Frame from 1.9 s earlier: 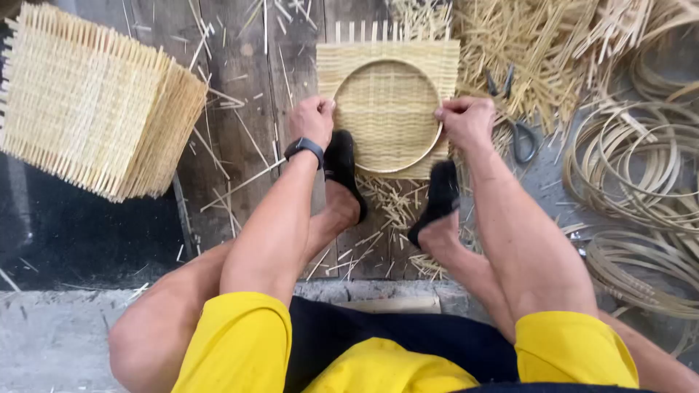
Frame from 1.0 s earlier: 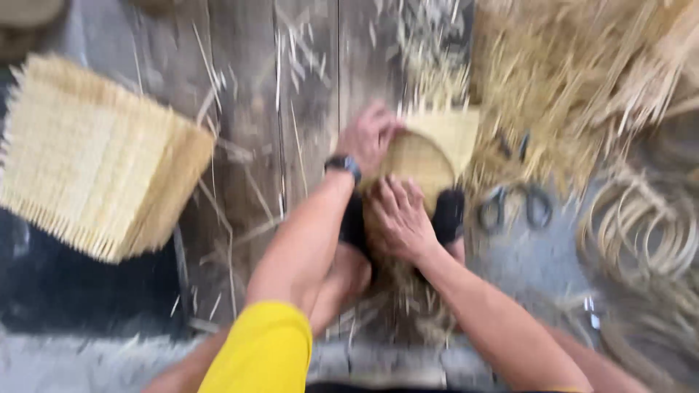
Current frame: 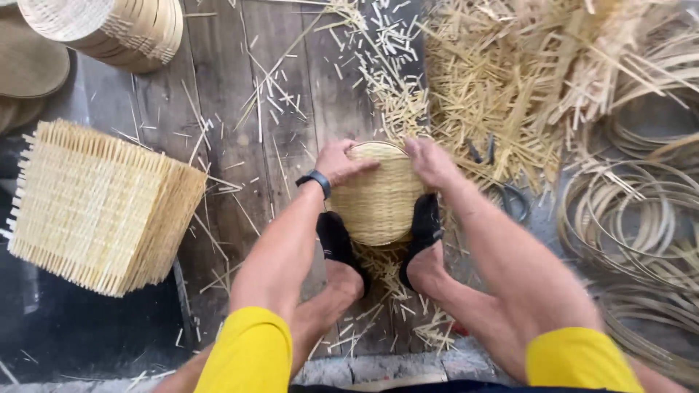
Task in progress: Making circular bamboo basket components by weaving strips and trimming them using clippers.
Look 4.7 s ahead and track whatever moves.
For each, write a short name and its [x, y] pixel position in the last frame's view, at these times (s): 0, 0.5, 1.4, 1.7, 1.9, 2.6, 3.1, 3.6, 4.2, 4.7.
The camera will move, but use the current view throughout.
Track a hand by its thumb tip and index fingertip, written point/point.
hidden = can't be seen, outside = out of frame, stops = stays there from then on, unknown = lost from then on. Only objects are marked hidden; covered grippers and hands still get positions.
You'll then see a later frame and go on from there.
woven bamboo mat: [376, 194] [362, 180] [367, 195] [363, 195] [365, 189] [378, 197] [373, 196] [380, 199] stops
thin bamboo hoop: [376, 193] [362, 183] [367, 197] [363, 197] [365, 191] [379, 197] [374, 197] [380, 201] stops
round wooden mold with block handle: hidden [364, 178] [369, 198] [364, 196] [365, 191] [380, 197] [377, 198] [381, 200] stops
large metal scissors: [488, 183] [488, 183] [477, 184] [442, 191] [453, 192] [435, 187] [437, 187] stops
left hand: [372, 145]/[357, 149] [351, 221]/[367, 214] [377, 215]/[371, 163] [394, 219]/[374, 172] [389, 200]/[342, 171] [390, 221]/[359, 167] [393, 230]/[372, 168] [397, 222]/[375, 166] [377, 240]/[397, 184] [392, 241]/[396, 182]
right hand: [411, 143]/[411, 148] [491, 211]/[509, 195] [461, 207]/[451, 210] [427, 206]/[432, 220] [455, 210]/[472, 201] [451, 194]/[462, 190] [457, 197]/[467, 193] [445, 197]/[466, 187] [440, 200]/[462, 184] [460, 196]/[467, 184]

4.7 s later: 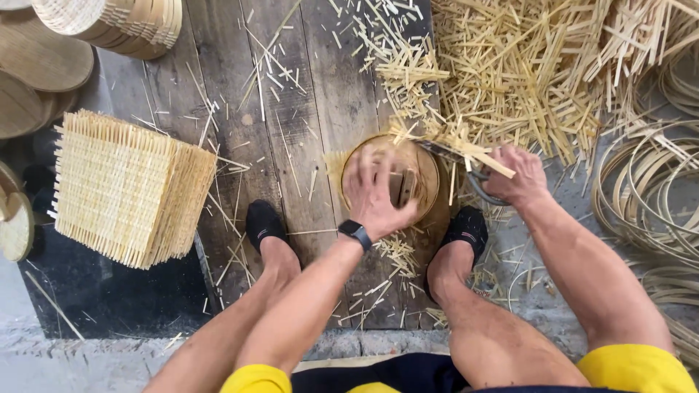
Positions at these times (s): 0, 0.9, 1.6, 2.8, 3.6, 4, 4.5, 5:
woven bamboo mat: [390, 181] [394, 180] [397, 187] [390, 187] [400, 197] [406, 195] [404, 182] [410, 164]
thin bamboo hoop: [390, 181] [394, 180] [397, 187] [390, 187] [400, 197] [406, 195] [404, 182] [410, 166]
round wooden mold with block handle: [394, 184] [394, 181] [400, 186] [393, 189] [399, 200] [407, 194] [403, 178] [422, 185]
large metal scissors: [467, 162] [461, 157] [459, 154] [488, 134] [514, 151] stops
left hand: [406, 222]/[408, 159] [415, 209]/[378, 154] [399, 217]/[414, 165] [395, 201]/[412, 174] [395, 152]/[390, 149] [359, 194]/[363, 196] [376, 214]/[380, 208] [368, 203]/[369, 185]
right hand: [489, 172]/[499, 158] [481, 168]/[497, 158] [477, 166]/[491, 158] [502, 159]/[519, 159] [438, 182]/[447, 180] [452, 201]/[462, 193] [440, 207]/[438, 207] [454, 185]/[440, 172]

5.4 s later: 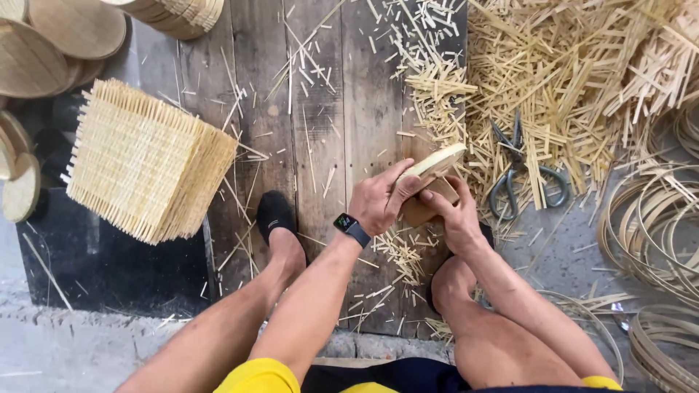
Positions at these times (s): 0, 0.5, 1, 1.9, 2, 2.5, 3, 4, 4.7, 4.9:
woven bamboo mat: [430, 164] [379, 213] hidden hidden hidden hidden hidden hidden hidden hidden
thin bamboo hoop: [430, 166] [379, 213] hidden hidden hidden hidden hidden hidden hidden hidden
round wooden mold with block handle: [429, 194] [471, 212] [439, 208] [398, 178] [400, 178] hidden hidden hidden hidden hidden
woven bamboo mat: hidden hidden hidden [131, 146] [118, 140] [411, 171] [405, 171] [388, 177] stops
woven bamboo mat: hidden hidden hidden hidden hidden [242, 124] [295, 104] stops
thin bamboo hoop: hidden hidden hidden hidden hidden hidden hidden [559, 155] [445, 271] [423, 241]
left hand: [413, 180]/[408, 159] [339, 204]/[333, 210] [409, 164]/[409, 178] [162, 170]/[152, 164] [141, 161]/[140, 162] [392, 234]/[395, 224] [348, 181]/[346, 175] [454, 141]/[475, 125] [377, 145]/[392, 204] [373, 142]/[393, 191]
right hand: [430, 195]/[440, 176] [502, 218]/[481, 204] [472, 213]/[457, 193] [439, 196]/[432, 196] [445, 192]/[438, 187] [448, 181]/[452, 171] [443, 183]/[454, 170] [496, 249]/[506, 224] [404, 197]/[412, 203] [385, 195]/[396, 176]

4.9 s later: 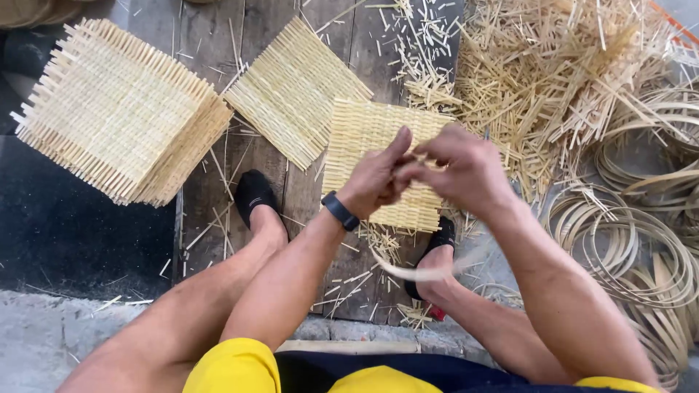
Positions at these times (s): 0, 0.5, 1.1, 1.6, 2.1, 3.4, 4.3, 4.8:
woven bamboo mat: [384, 164] [384, 164] [384, 164] [384, 164] [384, 164] [406, 155] [386, 179] [404, 175]
thin bamboo hoop: [431, 216] [408, 184] [382, 173] [381, 176] [384, 180] [395, 170] [382, 182] [397, 178]
left hand: [393, 128]/[402, 175] [359, 119]/[361, 140] [340, 164]/[334, 154] [336, 167]/[330, 165] [337, 171]/[333, 170] [390, 133]/[393, 129] [390, 132]/[381, 133] [378, 223]/[392, 213]
right hand: [409, 169]/[417, 156] [471, 137]/[448, 157] [430, 172]/[434, 163] [428, 173]/[433, 169] [429, 178]/[435, 174] [357, 218]/[363, 179] [456, 128]/[451, 123] [477, 227]/[476, 219]

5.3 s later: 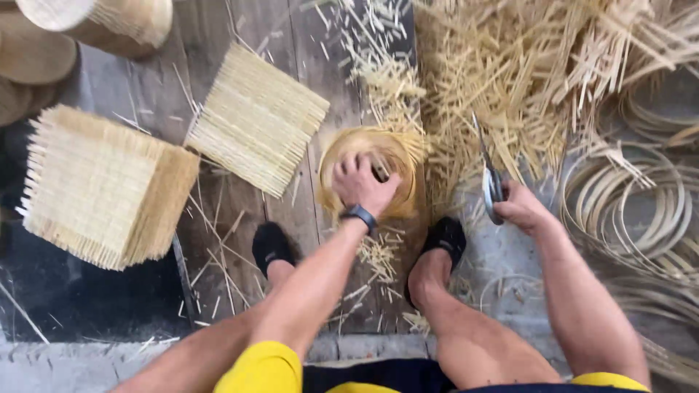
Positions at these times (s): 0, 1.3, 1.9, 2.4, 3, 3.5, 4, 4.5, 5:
round wooden mold with block handle: [371, 172] [365, 194] [371, 195] [361, 191] [366, 193] [375, 193] [376, 195] [369, 200] [370, 197]
large metal scissors: [488, 177] [427, 192] [445, 178] [464, 206] [427, 170] [431, 172] [434, 177] [437, 180] [440, 176]
woven bamboo mat: [371, 175] [365, 199] [369, 197] [364, 197] [365, 193] [373, 193] [372, 195] stops
thin bamboo hoop: [371, 175] [365, 199] [369, 197] [364, 197] [365, 195] [373, 193] [372, 195] stops
left hand: [393, 181]/[356, 166] [386, 207]/[345, 160] [376, 221]/[362, 162] [435, 195]/[439, 188] [400, 200]/[335, 175] [386, 211]/[350, 168] [369, 218]/[364, 163] [364, 227]/[382, 175] [380, 224]/[355, 166]
right hand: [492, 207]/[491, 198] [432, 204]/[456, 189] [462, 186]/[474, 181] [475, 240]/[442, 243] [433, 186]/[454, 165] [436, 192]/[456, 171] [437, 187]/[462, 172] [450, 193]/[460, 174] [454, 191]/[469, 181]

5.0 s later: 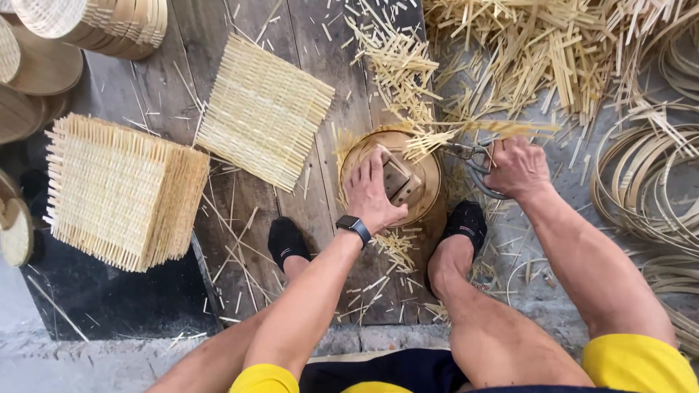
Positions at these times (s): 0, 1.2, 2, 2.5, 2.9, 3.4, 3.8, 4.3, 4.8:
round wooden mold with block handle: [393, 178] [393, 180] [393, 185] [403, 188] [405, 196] [404, 194] [403, 189] [404, 179] [428, 193]
large metal scissors: [470, 153] [461, 152] [449, 150] [525, 128] [527, 134] stops
woven bamboo mat: [390, 177] [391, 179] [391, 184] [404, 186] [407, 193] [404, 193] [404, 191] [403, 180] [417, 171]
thin bamboo hoop: [390, 177] [391, 179] [391, 184] [404, 186] [407, 193] [404, 193] [404, 191] [403, 180] [417, 171]
left hand: [404, 206]/[376, 147] [393, 214]/[400, 151] [375, 217]/[418, 179] [382, 143]/[373, 136] [405, 142]/[398, 144] [362, 184]/[356, 186] [361, 187]/[358, 191] [387, 215]/[389, 211] [402, 176]/[400, 158]
right hand: [485, 169]/[503, 158] [486, 164]/[498, 155] [469, 166]/[487, 147] [496, 171]/[522, 154] [448, 175]/[451, 176] [447, 200]/[453, 198] [451, 192]/[450, 190] [437, 198]/[432, 202] [424, 193]/[422, 179]

